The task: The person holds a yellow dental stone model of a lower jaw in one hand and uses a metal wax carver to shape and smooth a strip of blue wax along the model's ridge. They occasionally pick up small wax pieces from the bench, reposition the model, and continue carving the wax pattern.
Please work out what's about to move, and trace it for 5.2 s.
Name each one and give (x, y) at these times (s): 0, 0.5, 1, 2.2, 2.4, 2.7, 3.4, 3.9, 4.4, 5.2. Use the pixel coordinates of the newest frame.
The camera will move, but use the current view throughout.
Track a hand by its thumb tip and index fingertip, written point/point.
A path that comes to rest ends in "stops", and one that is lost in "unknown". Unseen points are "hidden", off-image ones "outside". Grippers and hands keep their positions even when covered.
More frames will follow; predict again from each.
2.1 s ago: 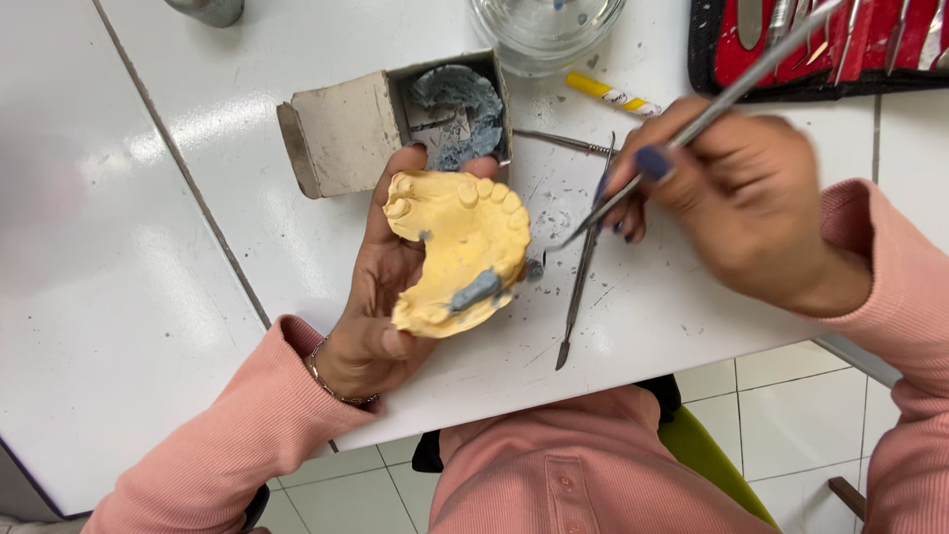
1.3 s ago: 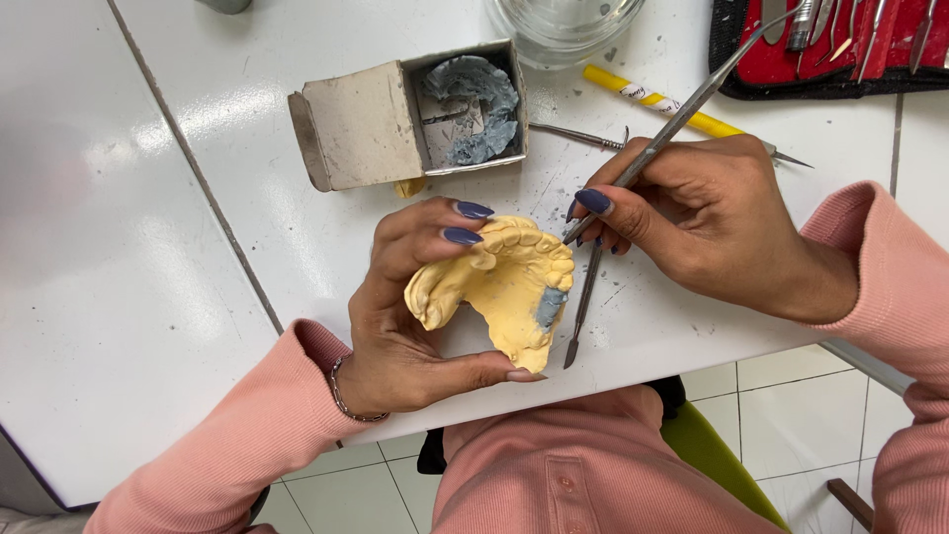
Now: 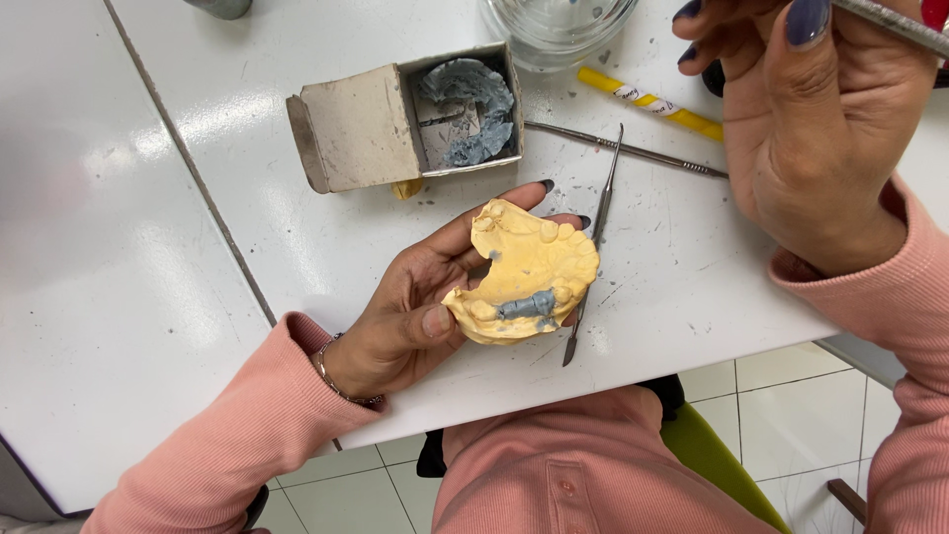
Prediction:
yellow dental stone model with blue wax: (526, 271) (530, 262) (545, 270) (550, 278) (550, 279) (550, 279) (551, 277) (537, 274) (536, 274) (535, 254)
metal wax carver with hooked tip: (902, 25) (864, 49) (788, 264) (797, 296) (797, 298) (798, 298) (842, 280) (855, 175) (673, 183) (656, 167)
left hand: (452, 314)/(532, 191) (440, 299)/(538, 184) (467, 302)/(553, 199) (478, 318)/(557, 205) (475, 320)/(559, 204) (472, 319)/(560, 203) (471, 320)/(556, 200) (449, 340)/(534, 178) (462, 353)/(529, 173) (485, 334)/(514, 169)
right hand: (777, 109)/(750, 96) (780, 134)/(762, 107) (787, 276)/(764, 236) (748, 288)/(758, 288) (749, 299)/(753, 298) (759, 322)/(757, 289) (867, 262)/(788, 221) (899, 160)/(821, 172) (697, 236)/(734, 189) (753, 520)/outside

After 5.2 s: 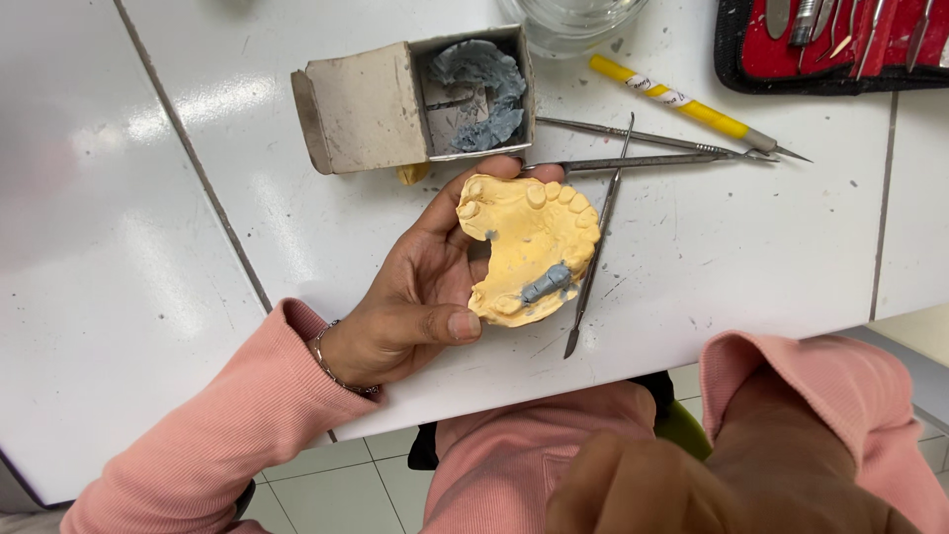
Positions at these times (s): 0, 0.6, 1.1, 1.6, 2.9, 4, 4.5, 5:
yellow dental stone model with blue wax: (531, 248) (538, 252) (540, 251) (543, 251) (548, 250) (552, 250) (492, 273) (448, 288)
metal wax carver with hooked tip: (649, 160) (649, 160) (649, 160) (649, 160) (649, 160) (649, 160) (657, 161) (870, 78)
yellow-handled craft knife: (694, 108) (694, 108) (694, 108) (694, 108) (694, 108) (694, 108) (711, 92) (700, 96)
left hand: (480, 327)/(512, 162) (490, 331)/(525, 168) (488, 326)/(527, 164) (489, 327)/(527, 166) (493, 326)/(528, 156) (491, 329)/(532, 159) (380, 328)/(513, 176) (302, 307)/(507, 195)
right hand: (739, 513)/outside (683, 506)/outside (680, 497)/(620, 524) (668, 488)/(614, 512) (681, 491)/(639, 510) (759, 366)/(746, 339) (701, 177)/(711, 148) (904, 50)/(839, 105)

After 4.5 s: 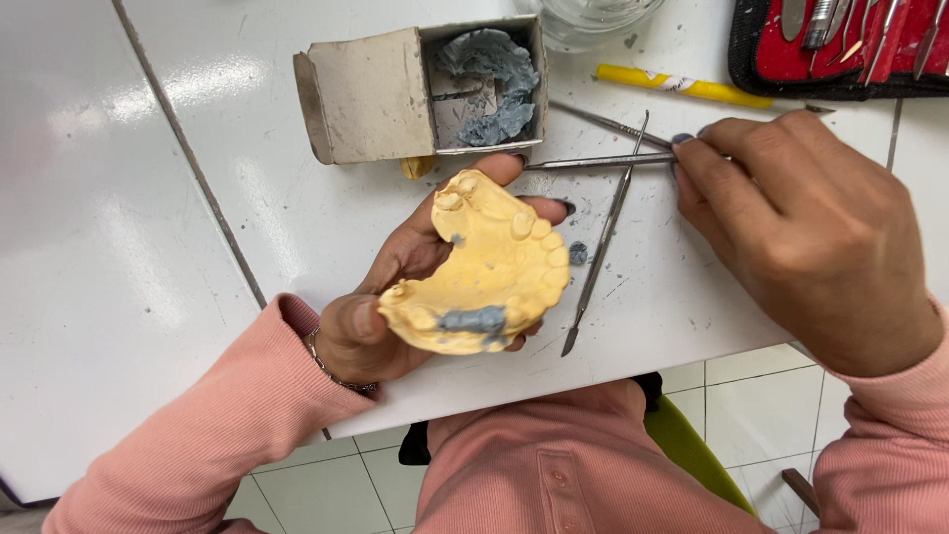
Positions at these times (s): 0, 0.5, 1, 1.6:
yellow dental stone model with blue wax: (486, 267) (441, 281) (460, 278) (529, 260)
metal wax carver with hooked tip: (652, 159) (864, 81) (889, 62) (925, 35)
left hand: (373, 321)/(508, 170) (292, 299)/(502, 189) (339, 287)/(521, 194) (432, 272)/(538, 173)
right hand: (696, 176)/(707, 147) (898, 55)/(832, 108) (906, 29)/(835, 44) (877, 65)/(832, 27)

